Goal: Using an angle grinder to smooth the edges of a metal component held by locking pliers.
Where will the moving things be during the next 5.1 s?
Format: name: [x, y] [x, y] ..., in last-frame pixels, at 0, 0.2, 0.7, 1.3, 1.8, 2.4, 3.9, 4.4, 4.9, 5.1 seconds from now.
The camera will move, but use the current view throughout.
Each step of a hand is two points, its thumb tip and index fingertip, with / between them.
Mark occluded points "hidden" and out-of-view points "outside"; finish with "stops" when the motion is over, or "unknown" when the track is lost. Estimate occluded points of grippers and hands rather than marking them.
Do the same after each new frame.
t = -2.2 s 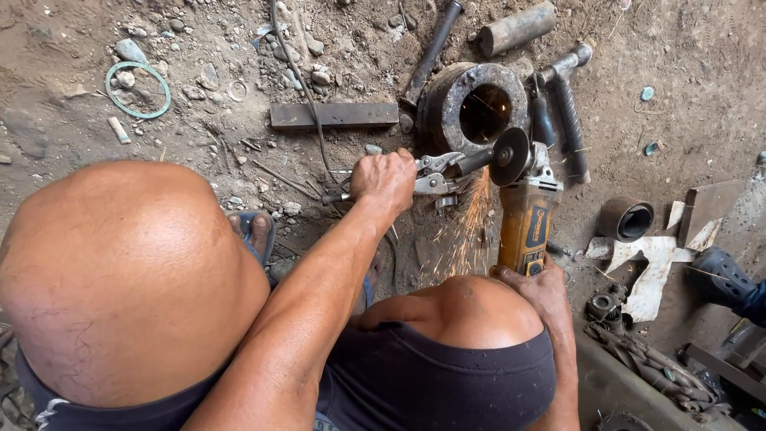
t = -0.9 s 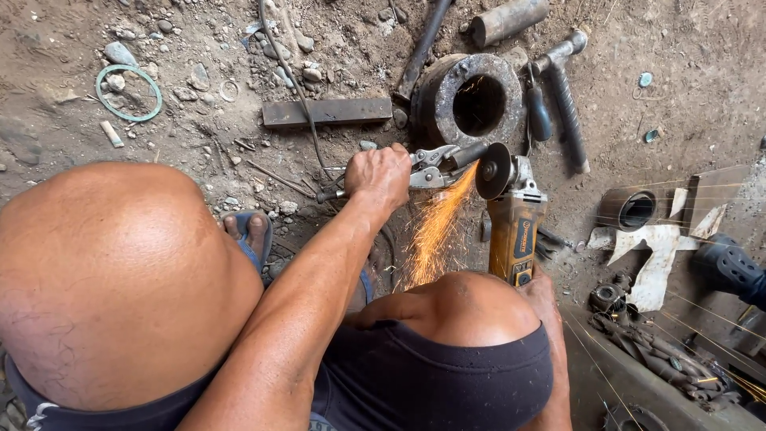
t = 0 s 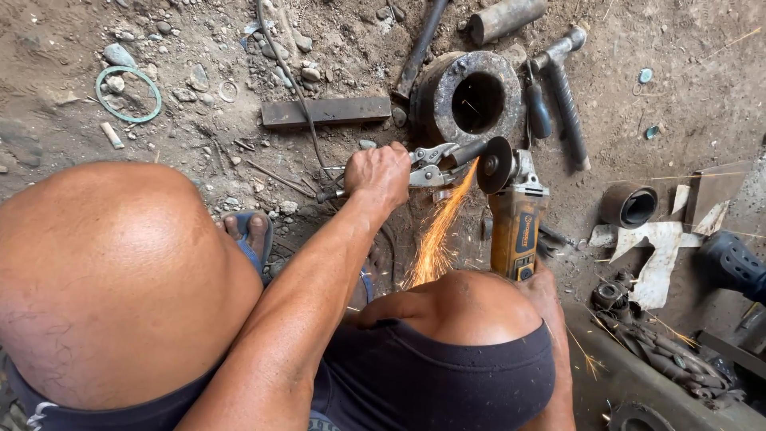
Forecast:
yellow angle grinder: [516, 215] [517, 213] [521, 206] [523, 201] [523, 204] [518, 214] [523, 203] [525, 195] stops
right hand: [492, 279]/[508, 260] [504, 278]/[519, 261] [482, 273]/[508, 255] [490, 268]/[510, 252] [489, 269]/[508, 254] [498, 281]/[517, 261] [485, 270]/[507, 251] [491, 264]/[509, 247] stops

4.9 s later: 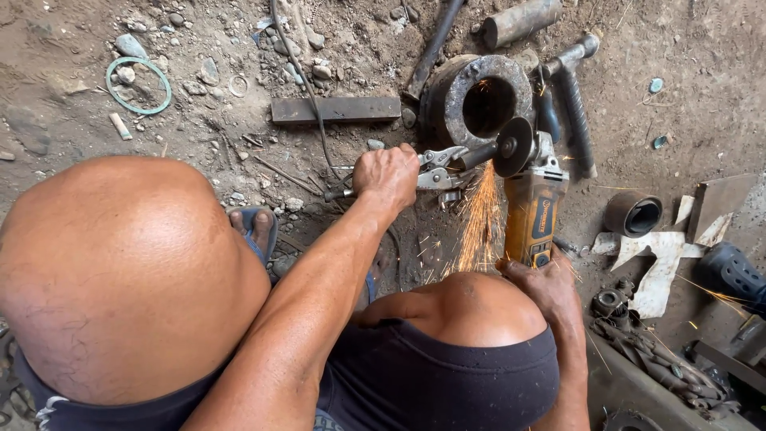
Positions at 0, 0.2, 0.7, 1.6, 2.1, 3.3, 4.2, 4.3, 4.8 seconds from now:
yellow angle grinder: [534, 199] [533, 200] [531, 203] [516, 225] [524, 216] [523, 218] [526, 212] [528, 210] [531, 203]
right hand: [497, 268]/[517, 252] [495, 267]/[514, 252] [494, 270]/[514, 256] [500, 289]/[515, 271] [499, 284]/[523, 261] [500, 282]/[519, 263] [496, 281]/[517, 260] [493, 278]/[516, 258] [496, 274]/[519, 257]

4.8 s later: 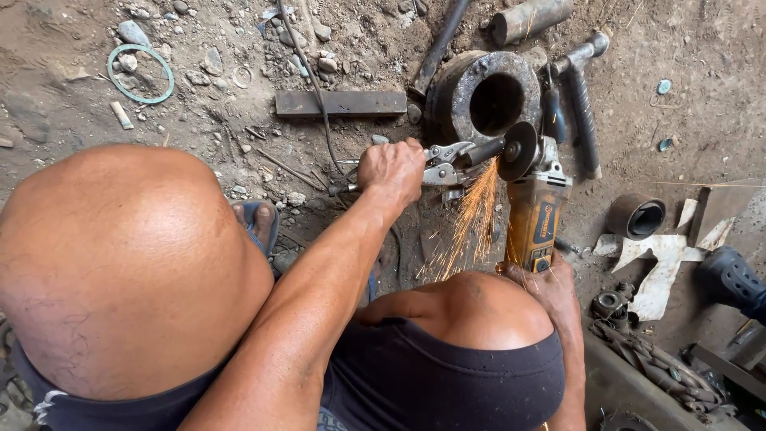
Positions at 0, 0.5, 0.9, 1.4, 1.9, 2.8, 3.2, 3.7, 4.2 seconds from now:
yellow angle grinder: [536, 202] [532, 211] [527, 218] [530, 214] [537, 203] [532, 207] [532, 211] stops

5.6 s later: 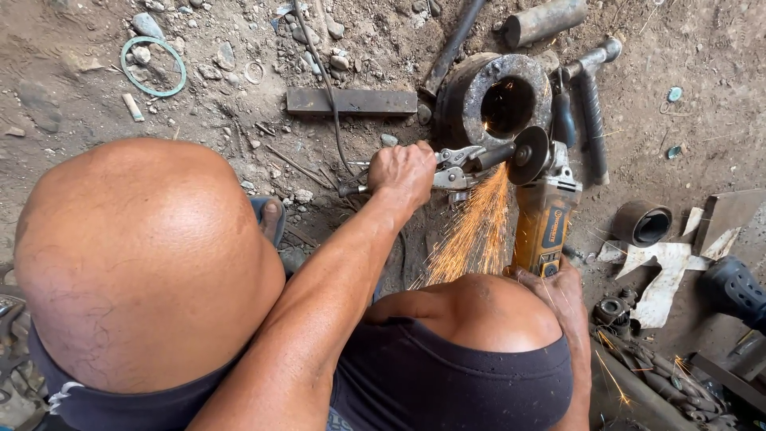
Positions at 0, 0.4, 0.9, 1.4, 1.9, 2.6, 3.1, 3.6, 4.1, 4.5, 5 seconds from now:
yellow angle grinder: [546, 208] [542, 211] [540, 215] [538, 218] [527, 228] [515, 274] [522, 256] [514, 247] [521, 241] stops
silver locking pliers: [438, 170] [437, 169] [439, 170] [440, 167] [441, 169] [416, 96] [430, 94] [439, 94] stops
short dark metal tube: [496, 156] [494, 156] [495, 156] [499, 154] [500, 154] [478, 115] [482, 131] [485, 139] stops
left hand: [410, 175]/[409, 166] [408, 177]/[410, 168] [412, 178]/[411, 168] [414, 174]/[412, 165] [419, 183]/[417, 168] [394, 122]/[390, 103] [407, 94]/[425, 89] [413, 75]/[443, 67] [420, 79]/[430, 81] [416, 82]/[431, 81] [412, 83]/[432, 82]
right hand: [509, 275]/[533, 258] [509, 282]/[528, 268] [513, 285]/[533, 269] [521, 288]/[536, 272] [511, 330]/[521, 312] [479, 335]/[484, 319] [482, 306]/[494, 299] [480, 294]/[497, 273] [487, 290]/[503, 275] stops

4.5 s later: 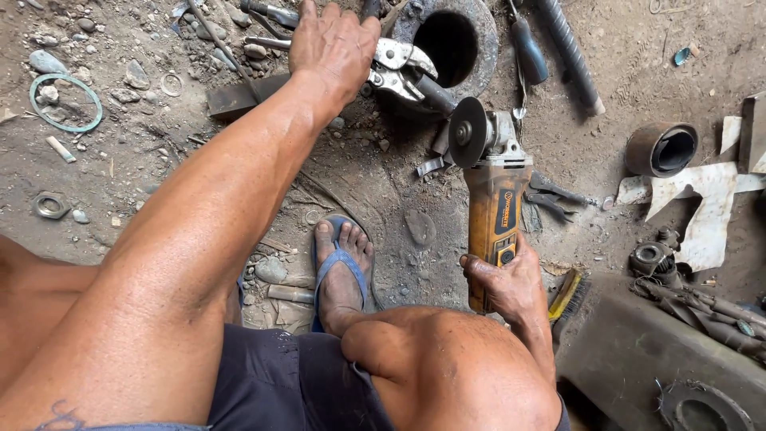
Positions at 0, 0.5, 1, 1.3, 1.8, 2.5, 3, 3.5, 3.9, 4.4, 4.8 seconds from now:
yellow angle grinder: [494, 198] [496, 197] [496, 196] [496, 195] [497, 193] [499, 183] [507, 178] [500, 179] [499, 187] [502, 183] [504, 180]
left hand: [336, 49]/[355, 45] [332, 51]/[357, 45] [343, 54]/[361, 41] [339, 51]/[359, 42] [340, 50]/[356, 47] [345, 59]/[362, 42] [350, 60]/[365, 46] [351, 50]/[369, 44] stops
right hand: [465, 261]/[486, 240] [468, 262]/[486, 238] [465, 260]/[484, 239] [466, 261]/[484, 241] [466, 260]/[488, 233] [475, 255]/[487, 230] [482, 249]/[505, 218] [473, 249]/[485, 235] [471, 256]/[494, 237] [475, 254]/[494, 233] [478, 254]/[497, 231]

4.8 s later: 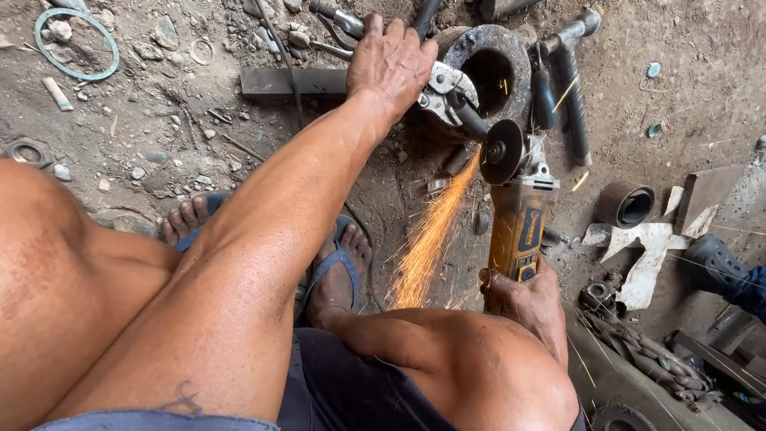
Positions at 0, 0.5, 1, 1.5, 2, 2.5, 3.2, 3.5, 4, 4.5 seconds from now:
left hand: [392, 61]/[414, 56] [401, 56]/[414, 55] [394, 61]/[413, 56] [408, 57]/[416, 54] [400, 57]/[418, 51] [405, 56]/[416, 54] [405, 56]/[417, 56] [413, 54]/[414, 57] [399, 58]/[415, 56] [407, 58]/[420, 52]

